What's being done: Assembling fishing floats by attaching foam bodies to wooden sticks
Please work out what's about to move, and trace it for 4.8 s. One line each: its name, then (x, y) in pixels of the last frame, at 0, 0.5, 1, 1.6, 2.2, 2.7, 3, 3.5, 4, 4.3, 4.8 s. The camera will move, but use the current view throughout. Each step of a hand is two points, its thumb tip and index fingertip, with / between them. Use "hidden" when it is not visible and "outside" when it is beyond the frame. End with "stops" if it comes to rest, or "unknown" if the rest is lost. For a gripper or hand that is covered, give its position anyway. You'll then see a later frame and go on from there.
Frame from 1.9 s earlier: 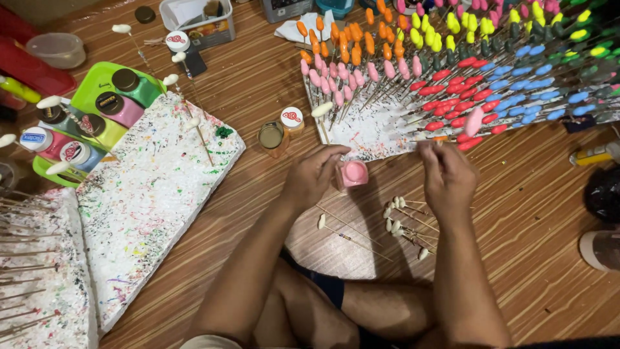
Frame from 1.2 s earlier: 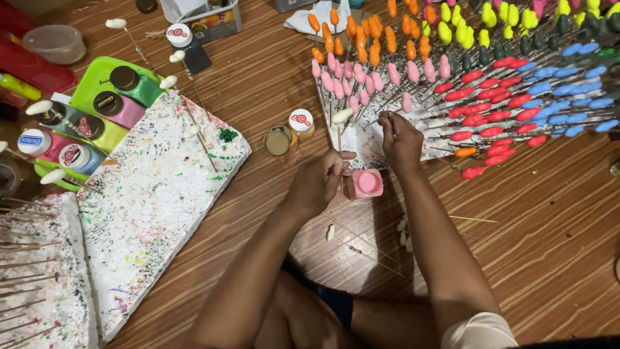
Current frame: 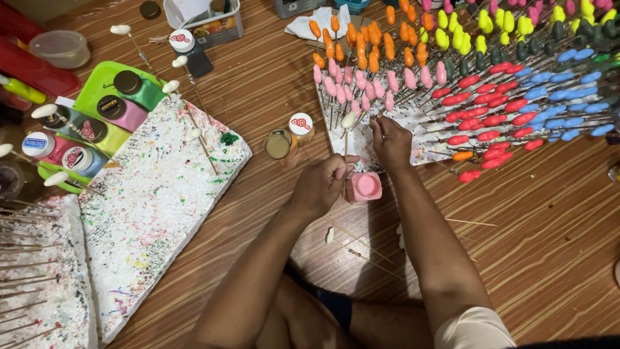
foam float on a wooden stick: (348, 121) (350, 123) (353, 124) (356, 123) (424, 194) (432, 191) (472, 189) (559, 200) (568, 197) outside (489, 201)
left hand: (350, 172)/(341, 181) (352, 174)/(342, 182) (354, 175)/(343, 182) (360, 175)/(346, 186) (381, 220)/(382, 222) (405, 214)/(403, 201) (412, 210)/(415, 200) (408, 203)/(414, 200) (411, 204)/(414, 201) (404, 203)/(406, 201) (419, 219)/(417, 215)
right hand: (374, 121)/(374, 124) (373, 122)/(374, 124) (373, 122)/(375, 125) (380, 127)/(382, 121) (408, 213)/(407, 208) (415, 205)/(414, 200) (446, 202)/(444, 196) (522, 204)/(520, 189) (487, 198)/(477, 192) (531, 197)/(522, 197) (452, 205)/(448, 205)

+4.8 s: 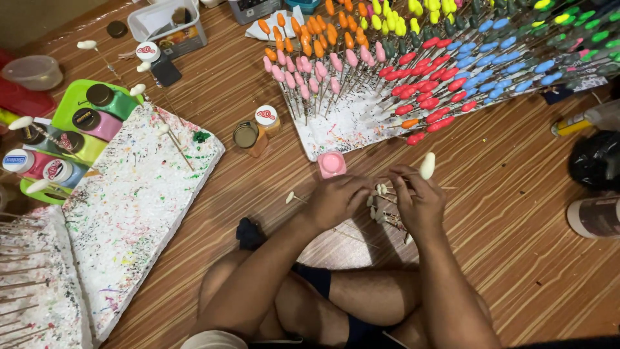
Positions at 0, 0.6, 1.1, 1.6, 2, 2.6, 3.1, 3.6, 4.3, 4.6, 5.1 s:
small jar of pink paint: (331, 166) (331, 166) (331, 166) (331, 166) (331, 166) (331, 166) (331, 166) (332, 171) (332, 177) stops
foam float on a wooden stick: (426, 167) (437, 172) (431, 170) (438, 183) (420, 183) (375, 178) (309, 133) (328, 154) (336, 177) stops
left hand: (370, 191)/(369, 188) (365, 198)/(366, 172) (362, 197)/(362, 194) (366, 192)/(366, 193) (358, 189)/(367, 182) (367, 191)/(371, 185) (319, 145)/(325, 139) (342, 174)/(349, 179) (305, 188)/(302, 190) (310, 192)/(304, 194) (311, 192)/(304, 196)
right hand: (397, 174)/(393, 175) (394, 179)/(392, 181) (388, 183)/(389, 185) (402, 179)/(400, 180) (392, 177)/(390, 176) (370, 186)/(369, 187) (372, 205)/(370, 203) (361, 177)/(358, 165) (352, 175)/(350, 182) stops

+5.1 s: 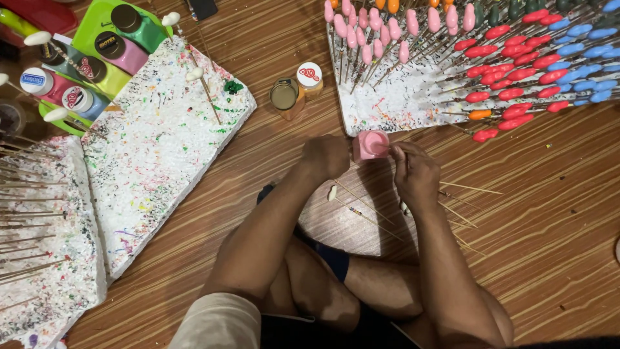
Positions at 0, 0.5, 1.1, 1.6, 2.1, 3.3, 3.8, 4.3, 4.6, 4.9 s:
left hand: (347, 158)/(338, 161) (362, 170)/(364, 178) (385, 165)/(389, 166) (385, 163)/(390, 164) (387, 151)/(388, 150) (362, 159)/(359, 124) (364, 157)/(363, 138) stops
right hand: (395, 149)/(392, 158) (405, 150)/(398, 158) (398, 148)/(393, 155) (406, 143)/(397, 146) (417, 166)/(408, 158) (391, 170)/(385, 152) stops

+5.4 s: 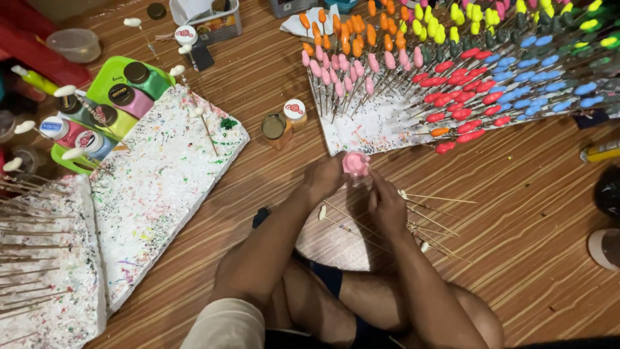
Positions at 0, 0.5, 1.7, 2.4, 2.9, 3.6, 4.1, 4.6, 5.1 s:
foam float on a wooden stick: (359, 165) (358, 164) (358, 166) (359, 165) (371, 157) (373, 156) (359, 164) (371, 160) (359, 167)

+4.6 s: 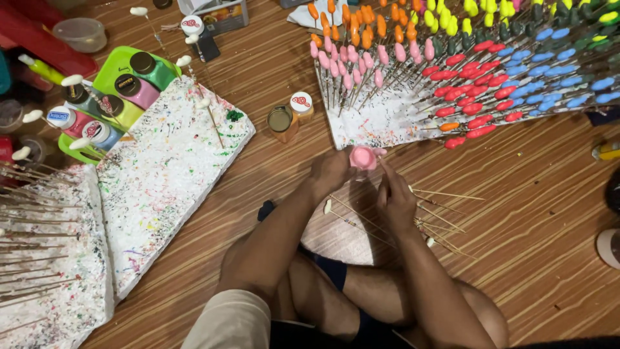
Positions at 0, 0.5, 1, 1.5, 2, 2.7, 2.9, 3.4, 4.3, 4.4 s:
foam float on a wooden stick: (379, 153) (366, 160) (378, 153) (365, 160) (376, 151) (365, 157) (365, 158) (365, 158) (402, 177) (402, 178)
left hand: (356, 170)/(353, 149) (354, 174)/(352, 155) (366, 174)/(363, 152) (354, 171)/(352, 151) (369, 175)/(363, 155) (353, 171)/(350, 150) stops
right hand: (387, 178)/(382, 163) (378, 188)/(372, 167) (385, 181)/(380, 164) (379, 187)/(374, 168) (383, 182)/(378, 162) (377, 187)/(372, 166) (376, 186)/(370, 165) (375, 188)/(369, 167) (397, 179)/(390, 172) (395, 178)/(392, 169)

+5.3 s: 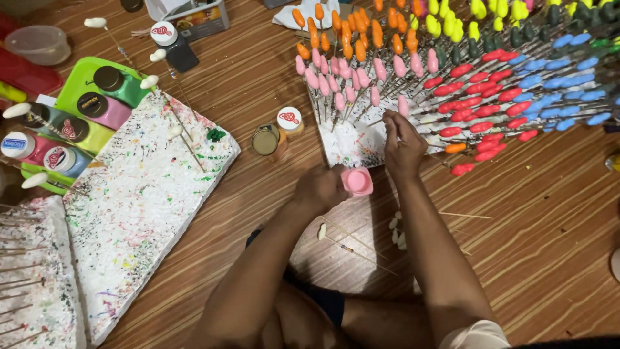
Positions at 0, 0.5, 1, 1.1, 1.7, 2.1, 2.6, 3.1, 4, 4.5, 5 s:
foam float on a wooden stick: (402, 107) (395, 100) (390, 97) stops
white foam float on a wooden stick: hidden hidden hidden hidden hidden hidden hidden (409, 206) (413, 203) (423, 202) (426, 198)
left hand: (345, 192)/(340, 178) (342, 190)/(343, 176) (341, 193)/(341, 180) (341, 193)/(341, 180) (340, 192)/(339, 182) (340, 193)/(339, 181) (341, 195)/(340, 182) (343, 193)/(340, 173) (368, 217)/(362, 210) (388, 230)/(388, 214) (395, 239)/(391, 235)
right hand: (390, 116)/(388, 114) (386, 112)/(381, 110) (381, 111)/(378, 108) (380, 113)/(377, 109) (379, 114)/(376, 109) (376, 115)/(376, 111) (382, 136)/(381, 124) (434, 203)/(434, 193) (417, 211)/(418, 207) (431, 215)/(432, 209) (433, 212)/(432, 205)

